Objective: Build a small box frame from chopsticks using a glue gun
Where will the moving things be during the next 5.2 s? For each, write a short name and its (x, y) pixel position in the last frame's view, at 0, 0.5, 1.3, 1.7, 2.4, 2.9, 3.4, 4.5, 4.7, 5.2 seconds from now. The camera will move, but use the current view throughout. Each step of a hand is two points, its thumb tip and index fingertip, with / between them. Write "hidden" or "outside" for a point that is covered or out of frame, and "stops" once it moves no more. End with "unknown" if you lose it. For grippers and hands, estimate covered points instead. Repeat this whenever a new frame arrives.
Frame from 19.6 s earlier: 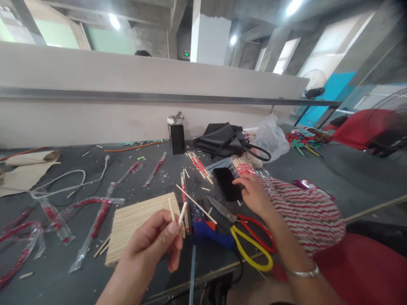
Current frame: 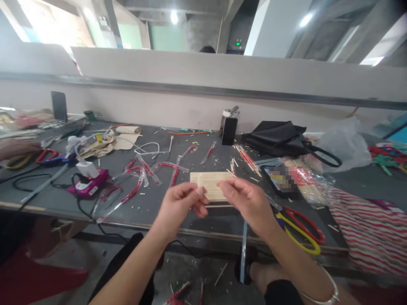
bunch of short chopstick pieces: (200, 185) hidden hidden hidden hidden hidden hidden (273, 211) (272, 209) (263, 205)
left hand: (202, 187)/(203, 195) (177, 191)/(178, 197) (173, 196)/(176, 199) (161, 204)/(165, 208) (152, 210)/(153, 219) (153, 209)/(156, 216) (172, 225)/(173, 236) (283, 211)/(279, 221) (284, 212)/(279, 220) (273, 207)/(276, 218)
right hand: (222, 185)/(218, 188) (211, 194)/(207, 195) (200, 217)/(194, 215) (171, 201)/(170, 199) (160, 212)/(163, 210) (162, 213)/(164, 212) (182, 227)/(182, 226) (271, 200)/(265, 207) (271, 198)/(263, 203) (264, 196)/(253, 194)

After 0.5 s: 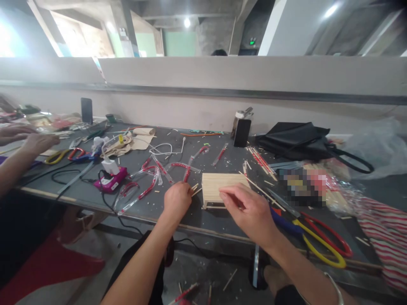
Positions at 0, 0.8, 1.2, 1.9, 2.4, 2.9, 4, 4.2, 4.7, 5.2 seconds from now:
bunch of short chopstick pieces: hidden hidden hidden hidden hidden hidden (290, 215) (289, 214) (280, 209) (269, 201)
left hand: (190, 190)/(191, 196) (186, 194)/(188, 198) (175, 201)/(178, 205) (166, 207)/(167, 215) (167, 206)/(169, 212) (186, 222)/(187, 232) (302, 217)/(297, 227) (303, 217)/(297, 225) (291, 211)/(294, 223) (280, 203)/(287, 208)
right hand: (225, 194)/(220, 195) (213, 215)/(207, 214) (184, 199)/(183, 197) (174, 209)/(176, 207) (176, 210)/(177, 209) (195, 225)/(195, 223) (288, 204)/(281, 211) (288, 202)/(279, 207) (280, 200)/(268, 197) (270, 215)/(275, 185)

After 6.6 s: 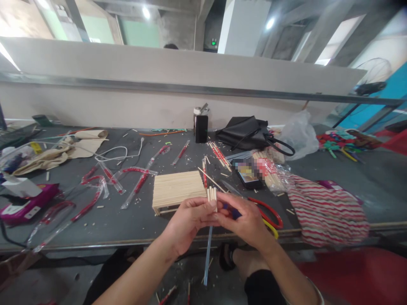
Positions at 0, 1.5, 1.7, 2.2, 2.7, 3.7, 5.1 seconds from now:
bunch of short chopstick pieces: (212, 199) (211, 199) (211, 199) (213, 202) (216, 209) (213, 207) (211, 207)
left hand: (218, 203)/(222, 207) (217, 203)/(223, 204) (218, 205)/(222, 208) (220, 207)/(223, 212) (225, 216)/(224, 224) (219, 215)/(222, 223) (223, 213)/(219, 221)
right hand: (215, 213)/(211, 195) (217, 213)/(209, 199) (215, 216)/(210, 198) (227, 197)/(220, 190) (220, 199)/(215, 201) (221, 195)/(219, 204) (217, 164)/(219, 163)

